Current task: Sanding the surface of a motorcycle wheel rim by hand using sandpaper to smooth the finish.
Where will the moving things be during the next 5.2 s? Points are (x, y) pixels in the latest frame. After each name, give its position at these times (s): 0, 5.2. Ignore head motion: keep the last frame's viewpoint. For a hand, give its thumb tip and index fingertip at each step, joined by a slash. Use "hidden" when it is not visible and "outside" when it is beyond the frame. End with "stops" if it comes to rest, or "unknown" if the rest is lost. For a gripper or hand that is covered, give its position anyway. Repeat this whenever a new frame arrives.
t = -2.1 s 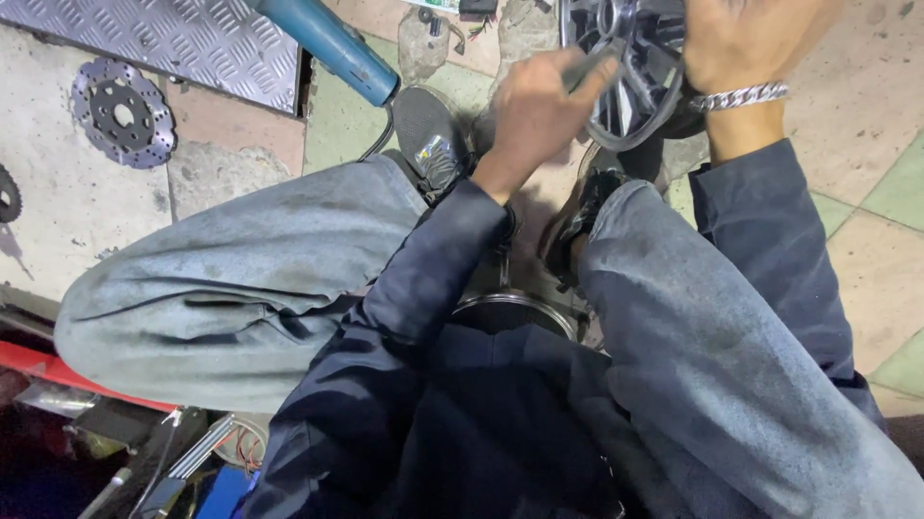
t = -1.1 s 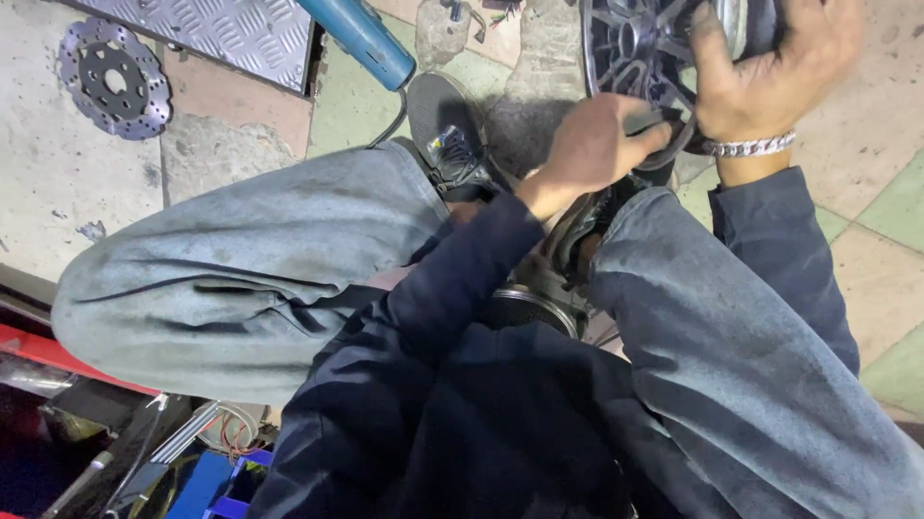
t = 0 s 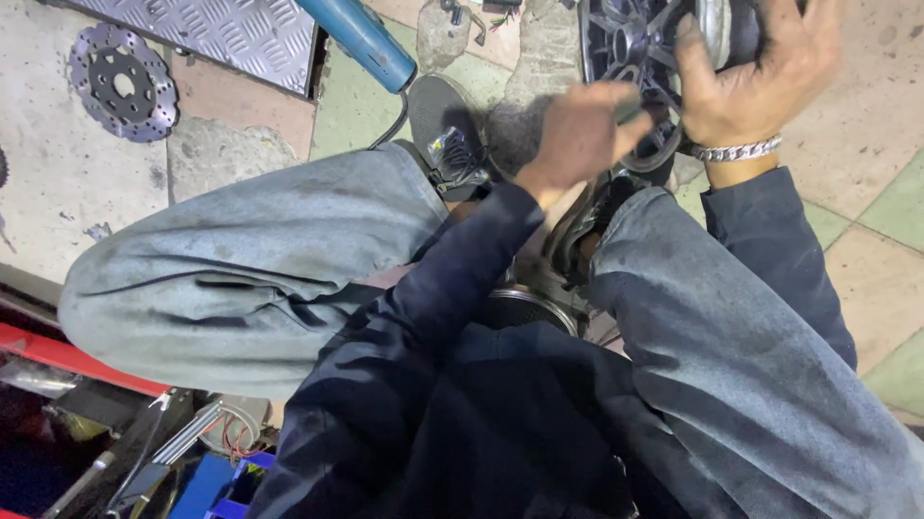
folded piece of sandpaper: (628, 108) (619, 69)
left hand: (649, 122)/(631, 133) (640, 87)/(620, 72)
right hand: (686, 10)/outside outside

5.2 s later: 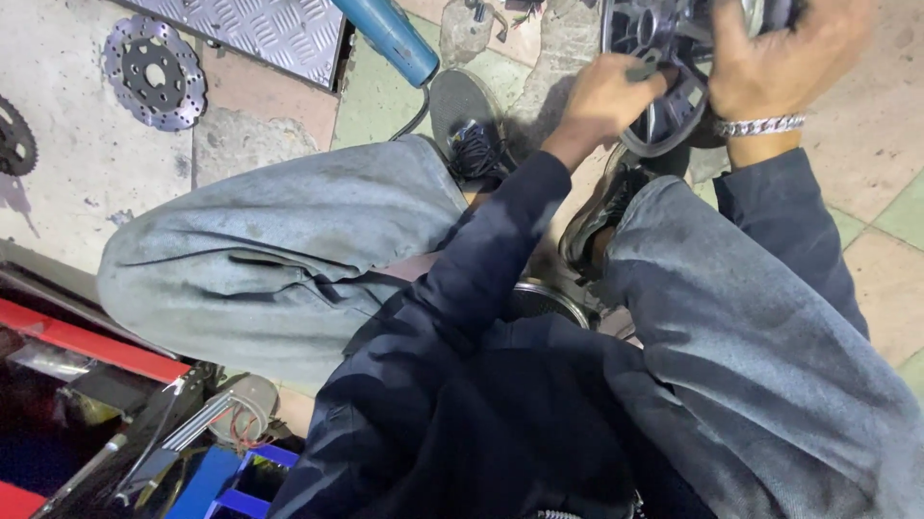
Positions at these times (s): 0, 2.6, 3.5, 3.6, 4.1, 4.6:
silver spoked wheel rim: (671, 36) (855, 103) (732, 87) (729, 95) (705, 85) (713, 74)
folded piece of sandpaper: (642, 68) outside (789, 112) (780, 108) (744, 74) (742, 68)
left hand: (663, 85)/(643, 72) outside outside (710, 10)/outside (702, 6)/outside outside
right hand: outside outside (769, 110)/(809, 90) (762, 99)/(776, 86) (729, 63)/(743, 52) (732, 56)/(743, 59)

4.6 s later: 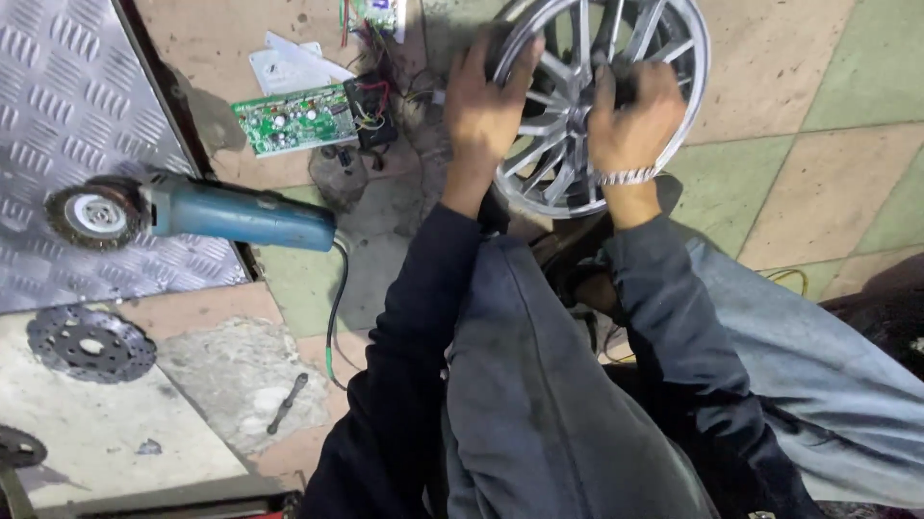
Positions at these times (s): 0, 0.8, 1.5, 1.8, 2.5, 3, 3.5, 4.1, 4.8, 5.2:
folded piece of sandpaper: (621, 81) (615, 58) (609, 58) (609, 55) (620, 72) (617, 85) (617, 77) (630, 81) (641, 94) (633, 94)
left hand: (539, 54)/(517, 36) (538, 44)/(494, 24) (539, 42)/(489, 28) (539, 40)/(519, 36) (546, 38)/(521, 38) (545, 45)/(515, 29) (547, 46)/(516, 34) (552, 41)/(527, 45) (554, 44)/(531, 41) (549, 60)/(517, 44)
right hand: (606, 70)/(618, 73) (607, 61)/(609, 44) (618, 81)/(609, 33) (617, 75)/(605, 43) (613, 80)/(619, 63) (616, 92)/(613, 72) (621, 78)/(620, 74) (630, 81)/(625, 77) (639, 96)/(643, 94) (627, 91)/(626, 89)

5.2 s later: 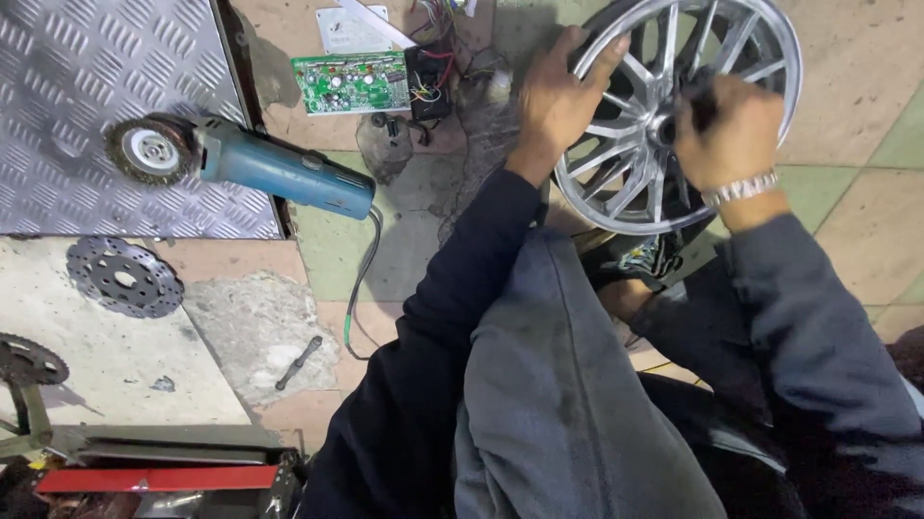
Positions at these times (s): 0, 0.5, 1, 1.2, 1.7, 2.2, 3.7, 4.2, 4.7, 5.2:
silver spoked wheel rim: (670, 115) (671, 116) (673, 122) (676, 116) (675, 118) (668, 121) (673, 123) (656, 128) (731, 192) (745, 291)
folded piece of sandpaper: (699, 104) (699, 96) (698, 87) (711, 119) (690, 104) (683, 104) (704, 105) (753, 144) (842, 283) (871, 332)
right hand: (692, 99)/(692, 97) (690, 98)/(696, 99) (696, 83)/(699, 82) (704, 123)/(712, 123) (696, 98)/(696, 101) (694, 105)/(698, 96) (703, 106)/(705, 97) (746, 155)/(759, 148) (819, 283)/(847, 268) (862, 334)/(881, 316)

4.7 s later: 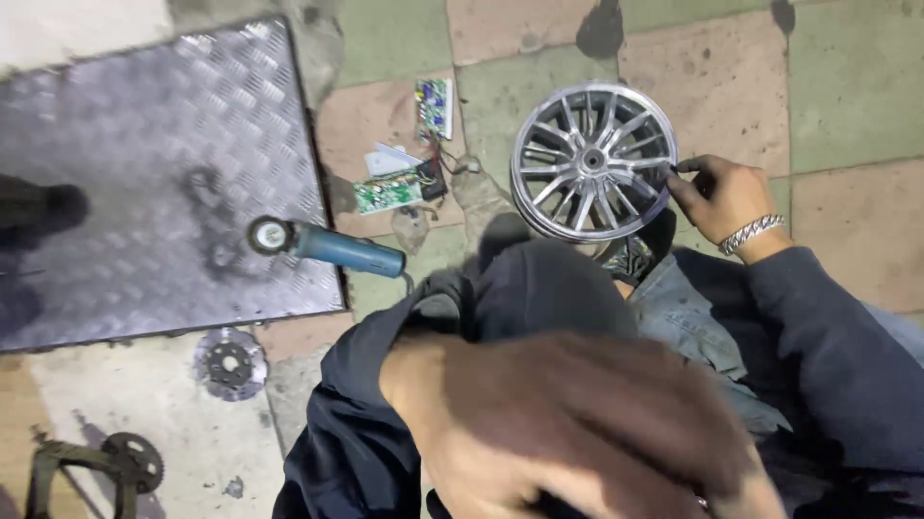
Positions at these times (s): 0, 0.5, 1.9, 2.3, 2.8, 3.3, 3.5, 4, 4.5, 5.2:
silver spoked wheel rim: (592, 161) (635, 205) (542, 129) (554, 119) (549, 121) (543, 124) (540, 116) (544, 111) (542, 121) (535, 103)
folded piece of sandpaper: (693, 179) (737, 197) (590, 109) (606, 107) (612, 111) (596, 109) (588, 98) (600, 114) (591, 112) (523, 98)
right hand: (675, 183)/(693, 173) (724, 197)/(738, 188) (595, 114)/(598, 106) (608, 111)/(612, 102) (622, 112)/(616, 109) (604, 113)/(604, 106) (596, 101)/(594, 93) (607, 112)/(606, 113) (601, 112)/(603, 102) (526, 113)/(549, 94)

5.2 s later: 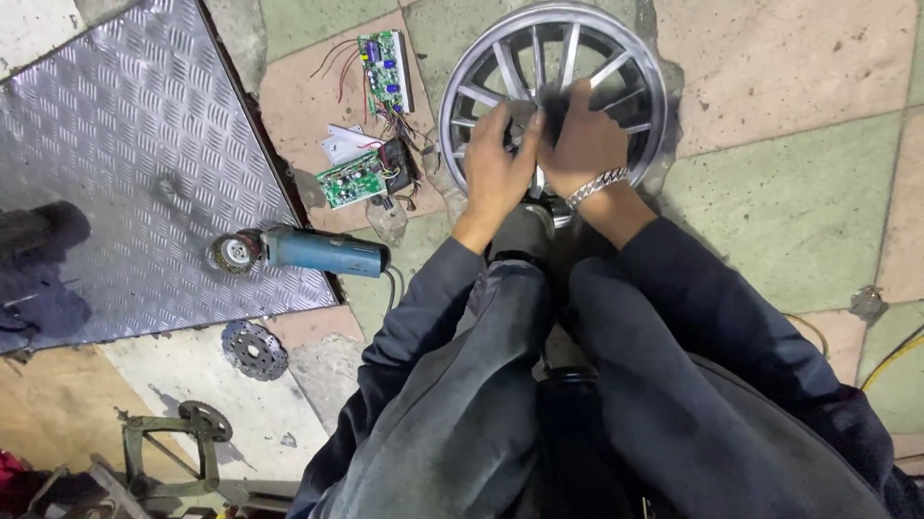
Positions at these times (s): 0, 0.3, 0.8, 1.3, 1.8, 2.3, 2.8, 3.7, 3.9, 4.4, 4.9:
folded piece of sandpaper: (537, 112) (545, 128) (550, 136) (543, 101) (542, 103) (542, 95) (542, 100) (539, 90) (542, 95) (552, 83) (557, 96)
left hand: (540, 124)/(523, 110) (535, 127)/(525, 127) (546, 150)/(538, 131) (547, 130)/(535, 100) (543, 126)/(537, 91) (536, 122)/(533, 79) (532, 136)/(532, 84) (538, 121)/(541, 84) (542, 121)/(543, 99) (548, 116)/(550, 81) (563, 120)/(561, 89)
right hand: (543, 127)/(580, 93) (566, 168)/(576, 121) (551, 186)/(553, 152) (619, 73)/(645, 37) (582, 92)/(628, 56) (579, 93)/(632, 51) (588, 86)/(638, 46) (596, 95)/(640, 64) (597, 99)/(642, 64) (606, 90)/(640, 70) (603, 93)/(633, 72)

